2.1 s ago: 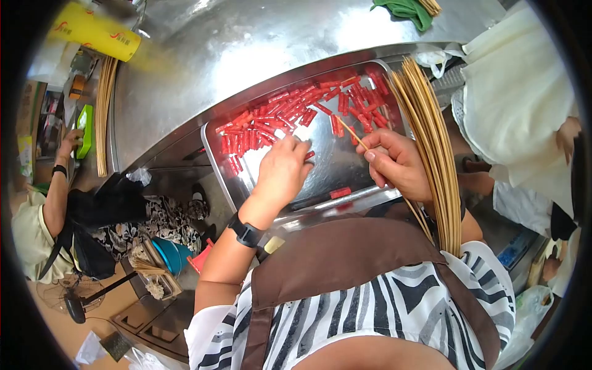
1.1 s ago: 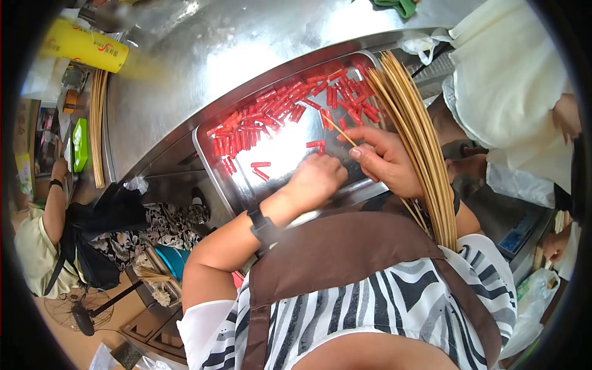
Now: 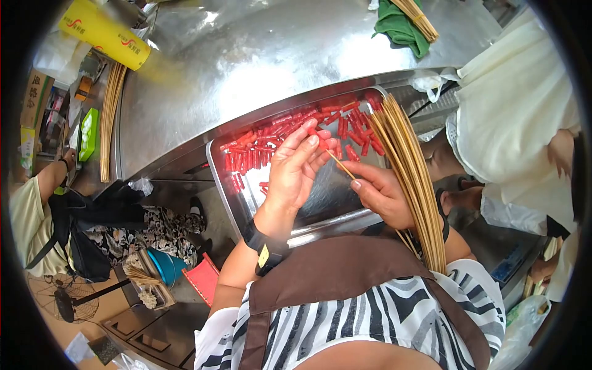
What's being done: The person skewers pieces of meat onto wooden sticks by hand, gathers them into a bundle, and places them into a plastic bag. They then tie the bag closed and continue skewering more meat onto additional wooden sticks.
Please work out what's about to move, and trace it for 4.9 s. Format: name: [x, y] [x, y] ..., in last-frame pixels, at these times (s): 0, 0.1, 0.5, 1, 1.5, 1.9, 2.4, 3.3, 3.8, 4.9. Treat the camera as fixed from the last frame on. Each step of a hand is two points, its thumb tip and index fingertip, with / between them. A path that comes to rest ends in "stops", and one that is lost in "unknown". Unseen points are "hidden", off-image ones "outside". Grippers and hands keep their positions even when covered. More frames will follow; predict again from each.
bundle of wooden skewers: [414, 176] [414, 175] [413, 174] [416, 175] [418, 178] [415, 182] [407, 189] [423, 179] [411, 177] [435, 178]
small red sausage piece: [323, 144] [322, 144] [329, 146] [333, 154] [334, 157] hidden hidden hidden hidden hidden
left hand: [312, 139]/[314, 123] [312, 138]/[313, 122] [321, 142]/[323, 124] [330, 148]/[333, 131] [323, 143]/[334, 131] [324, 148]/[334, 135] [333, 140]/[335, 128] [340, 140]/[338, 146] [358, 141]/[361, 136] [334, 166]/[339, 154]
right hand: [355, 184]/[341, 162] [355, 184]/[341, 163] [355, 178]/[340, 159] [354, 175]/[341, 167] [356, 179]/[341, 170] [353, 175]/[340, 169] [342, 212]/[332, 205] [363, 166]/[348, 161] [357, 182]/[350, 182] [380, 171]/[368, 158]

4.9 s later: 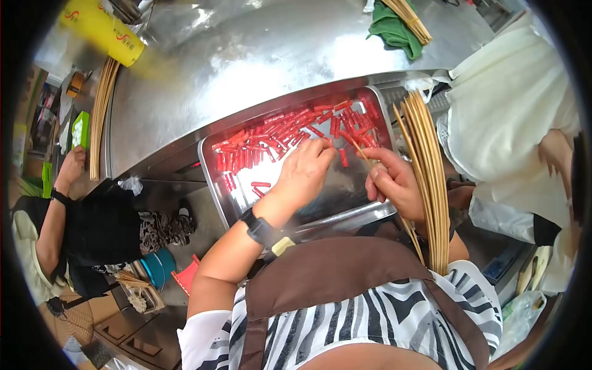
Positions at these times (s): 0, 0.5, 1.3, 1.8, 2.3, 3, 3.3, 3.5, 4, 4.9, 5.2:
bundle of wooden skewers: [429, 176] [423, 172] [417, 175] [416, 175] [414, 169] [411, 181] [408, 177] [403, 175] [397, 172] [404, 173] [429, 167]
wooden skewer: [392, 194] [389, 195] [375, 195] [374, 191] [367, 183] hidden hidden hidden hidden hidden hidden
bunch of meat skewers: hidden hidden hidden hidden hidden hidden [360, 159] [361, 157] hidden hidden [373, 151]
left hand: [327, 164]/[333, 153] [332, 147]/[327, 139] [316, 130]/[320, 119] [323, 136]/[322, 123] [330, 139]/[329, 127] [331, 147]/[331, 138] [333, 149]/[336, 140] [334, 149]/[337, 140] [342, 131]/[349, 127] [346, 136]/[347, 138] [343, 145]/[345, 146]
right hand: [375, 169]/[362, 157] [368, 169]/[355, 165] [356, 179]/[342, 162] [357, 176]/[344, 160] [354, 165]/[342, 155] [349, 200]/[337, 183] [346, 203]/[332, 195] [344, 198]/[333, 191] [342, 197]/[332, 187] [350, 181]/[339, 174] [374, 167]/[362, 175]

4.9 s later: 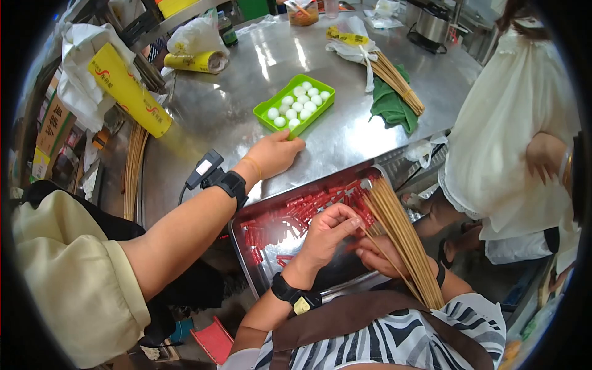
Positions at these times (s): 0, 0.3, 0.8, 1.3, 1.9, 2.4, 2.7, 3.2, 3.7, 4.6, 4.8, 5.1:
bundle of wooden skewers: [405, 240] [424, 234] [433, 233] [424, 239] [418, 247] [417, 244] [416, 244] [415, 240] [415, 239] [405, 244] [406, 245] [419, 239]
wooden skewer: [390, 262] [393, 263] [402, 250] [391, 256] [381, 263] [384, 265] [384, 265] [383, 259] [383, 256] hidden hidden hidden
wooden skewer: hidden hidden hidden hidden hidden hidden hidden hidden hidden hidden [396, 256] [387, 267]
small red sausage piece: hidden hidden hidden hidden [324, 214] [341, 216] [343, 216] [350, 222] [355, 224] hidden hidden hidden
left hand: [356, 219]/[356, 221] [354, 226]/[355, 226] [360, 232]/[356, 220] [345, 224]/[346, 211] [326, 221]/[327, 200] [331, 213]/[337, 198] [334, 213]/[338, 198] [343, 217]/[348, 203] [350, 221]/[356, 210] [364, 214]/[366, 205] [361, 214]/[363, 209] [344, 225]/[346, 223]
right hand: [361, 253]/[352, 248] [379, 241]/[370, 248] [389, 235]/[382, 239] [378, 242]/[370, 236] [367, 246]/[356, 245] [370, 252]/[356, 249] [368, 251]/[355, 247] [368, 248]/[354, 246] [367, 243]/[356, 246] [357, 271]/[349, 267] [357, 268]/[350, 263] [372, 244]/[361, 245]

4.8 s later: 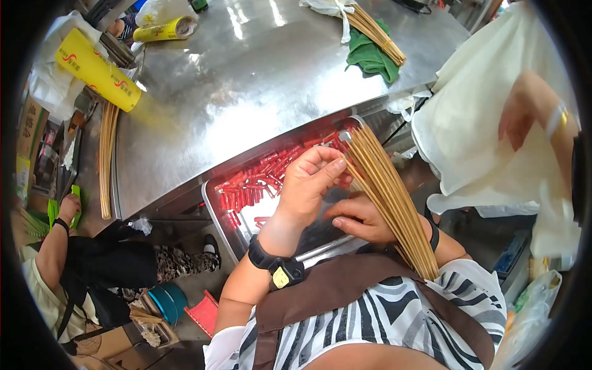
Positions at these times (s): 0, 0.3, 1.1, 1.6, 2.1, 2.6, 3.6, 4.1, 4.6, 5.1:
bundle of wooden skewers: [391, 199] [406, 191] [395, 197] [392, 198] [393, 198] stops
wooden skewer: [380, 210] [371, 222] [360, 220] [355, 229] [355, 223] [356, 223] hidden hidden hidden hidden
small red sausage piece: hidden hidden hidden [293, 177] [305, 181] [317, 187] hidden hidden hidden hidden
left hand: [338, 162]/[339, 157] [319, 176]/[321, 174] [265, 218]/[264, 213] [284, 177]/[286, 164] [296, 179]/[296, 163] [309, 189]/[306, 169] [329, 168]/[328, 157] [308, 198]/[309, 196] [271, 256]/[274, 251] [286, 176]/[291, 163]
right hand: [338, 226]/[329, 219] [352, 197]/[341, 199] [340, 210]/[335, 210] [336, 216]/[321, 208] [339, 214]/[323, 202] [338, 209]/[322, 202] [337, 230]/[329, 226] [343, 215]/[339, 224] [339, 215]/[333, 220] [342, 212]/[325, 207]

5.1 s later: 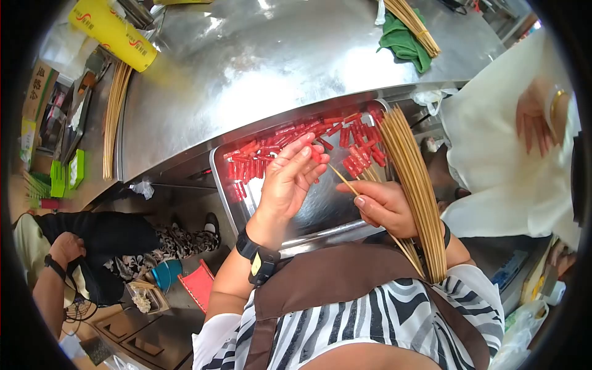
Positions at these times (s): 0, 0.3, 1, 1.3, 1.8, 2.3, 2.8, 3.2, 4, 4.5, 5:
bundle of wooden skewers: [416, 187] [414, 187] [414, 184] [413, 184] [421, 182] [414, 188] [429, 183] [417, 184] [413, 189] [411, 187] [409, 185]
wooden skewer: hidden hidden hidden hidden hidden hidden [393, 208] [383, 207] [376, 217] stops
small red sausage piece: [315, 155] [321, 157] [339, 165] [342, 168] [344, 172] hidden hidden hidden hidden hidden hidden
small red sausage piece: hidden hidden hidden hidden hidden hidden hidden hidden [318, 156] [322, 157] [331, 162]
left hand: [304, 151]/[311, 137] [310, 151]/[314, 136] [329, 161]/[332, 144] [333, 164]/[336, 146] [334, 167]/[337, 156] [355, 148]/[354, 134] [344, 150]/[343, 148] [279, 199]/[279, 190] [306, 150]/[312, 138] [309, 151]/[314, 137] [316, 156]/[318, 141]
right hand: [360, 198]/[342, 190] [357, 199]/[340, 190] [358, 193]/[344, 187] [358, 192]/[343, 186] [362, 193]/[355, 168] [357, 207]/[349, 203] [372, 184]/[359, 187] [364, 189]/[358, 196] [358, 199]/[344, 188] [357, 198]/[343, 185] [358, 193]/[344, 184]

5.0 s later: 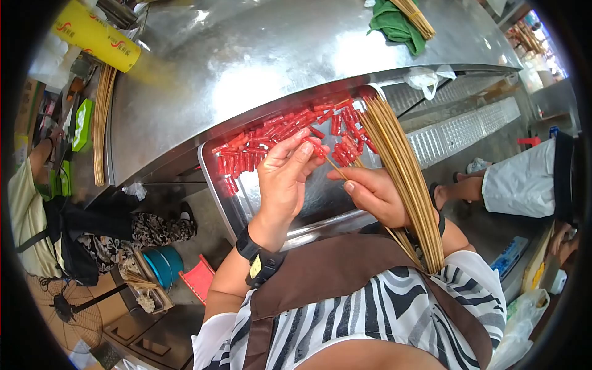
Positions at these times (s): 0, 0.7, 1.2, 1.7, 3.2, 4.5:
bundle of wooden skewers: [405, 176] [405, 176] [408, 175] [409, 179] [425, 174] [410, 177]
bunch of meat skewers: [355, 162] [354, 161] [360, 159] [369, 160] [375, 156] hidden
small red sausage piece: [321, 153] [329, 160] [331, 162] hidden hidden hidden
left hand: [305, 147]/[306, 131] [316, 156]/[319, 139] [318, 157]/[321, 144] [340, 138]/[341, 123] [322, 145]/[324, 146] [298, 137]/[302, 126]
right hand: [350, 186]/[336, 176] [349, 187]/[334, 176] [349, 185]/[336, 171] [350, 206]/[338, 200] [364, 181]/[353, 181] [358, 181]/[341, 170]

